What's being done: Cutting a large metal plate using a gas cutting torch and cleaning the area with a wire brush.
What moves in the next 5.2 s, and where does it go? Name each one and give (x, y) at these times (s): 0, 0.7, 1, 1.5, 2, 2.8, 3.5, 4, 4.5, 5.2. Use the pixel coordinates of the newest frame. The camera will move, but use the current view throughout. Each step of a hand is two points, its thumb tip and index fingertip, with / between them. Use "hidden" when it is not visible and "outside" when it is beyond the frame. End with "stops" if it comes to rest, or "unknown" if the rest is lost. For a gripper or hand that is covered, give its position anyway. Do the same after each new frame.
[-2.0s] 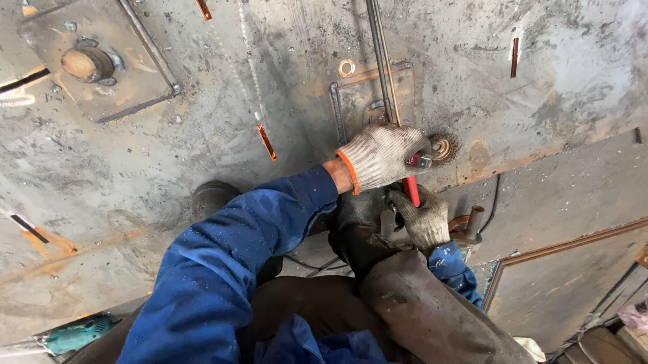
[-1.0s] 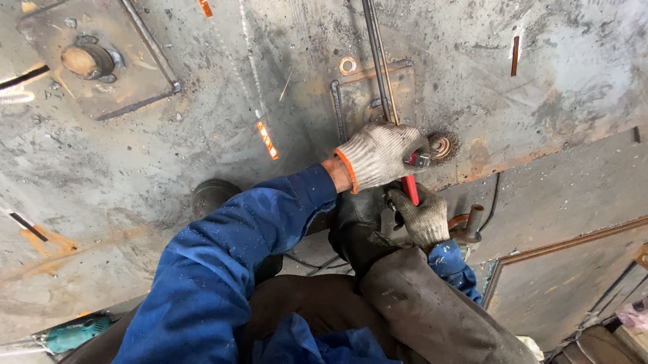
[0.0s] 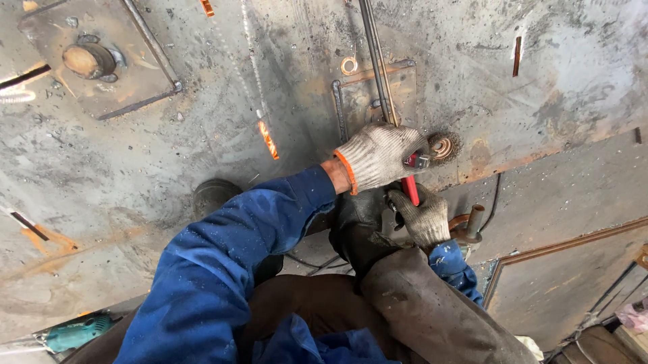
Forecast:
gas cutting torch with red handle: (390, 115) (388, 115) (387, 115) (388, 115) (386, 116) (418, 117) (423, 124) (462, 115) (242, 163) (134, 118)
left hand: (419, 169)/(411, 146) (418, 171)/(413, 146) (420, 168)/(409, 148) (418, 168)/(409, 148) (418, 167)/(406, 147) (434, 173)/(445, 155) (457, 168)/(453, 156) (502, 191)/(470, 183) (259, 188)/(261, 152) (87, 196)/(98, 160)
right hand: (393, 194)/(395, 188) (392, 195)/(396, 185) (391, 195)/(394, 187) (393, 195)/(396, 185) (392, 194)/(395, 186) (405, 205)/(406, 208) (408, 215)/(401, 213) (439, 222)/(438, 211) (309, 217)/(298, 194) (242, 220)/(250, 210)

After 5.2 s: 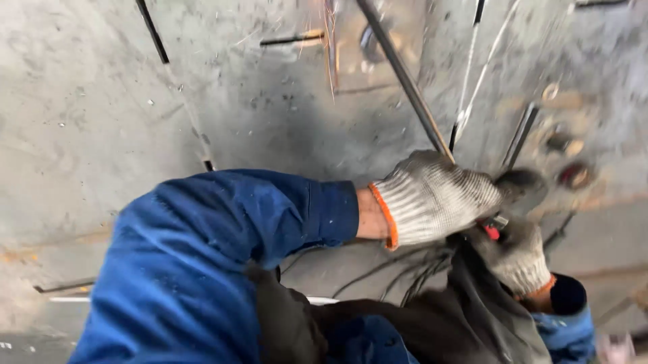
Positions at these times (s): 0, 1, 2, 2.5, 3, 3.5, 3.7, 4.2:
gas cutting torch with red handle: (437, 140) (426, 143) (428, 149) (428, 152) (422, 151) (419, 151) stops
left hand: (484, 207)/(524, 189) (455, 216)/(481, 198) (448, 217)/(478, 199) (449, 215)/(477, 197) (437, 215)/(469, 195) (440, 213)/(459, 192) (449, 213)/(478, 195) (442, 213)/(471, 192)
right hand: (471, 236)/(475, 229) (415, 237)/(414, 232) (416, 236)/(417, 228) stops

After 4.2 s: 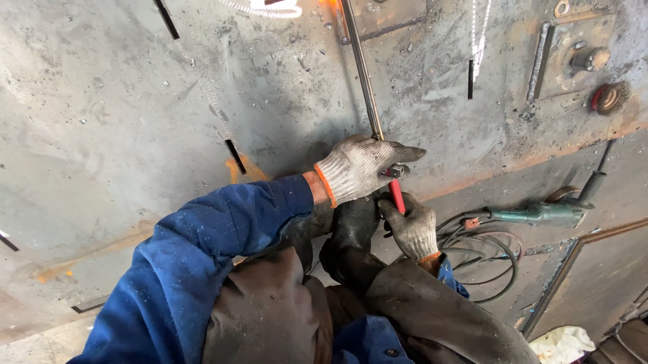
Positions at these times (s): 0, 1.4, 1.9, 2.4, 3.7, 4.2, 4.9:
gas cutting torch with red handle: (374, 121) (375, 121) (376, 122) (379, 121) (385, 123) (388, 124) (390, 125)
left hand: (398, 176)/(423, 153) (398, 175)/(420, 156) (396, 178)/(422, 155) (396, 181)/(423, 157) (408, 182)/(422, 161) stops

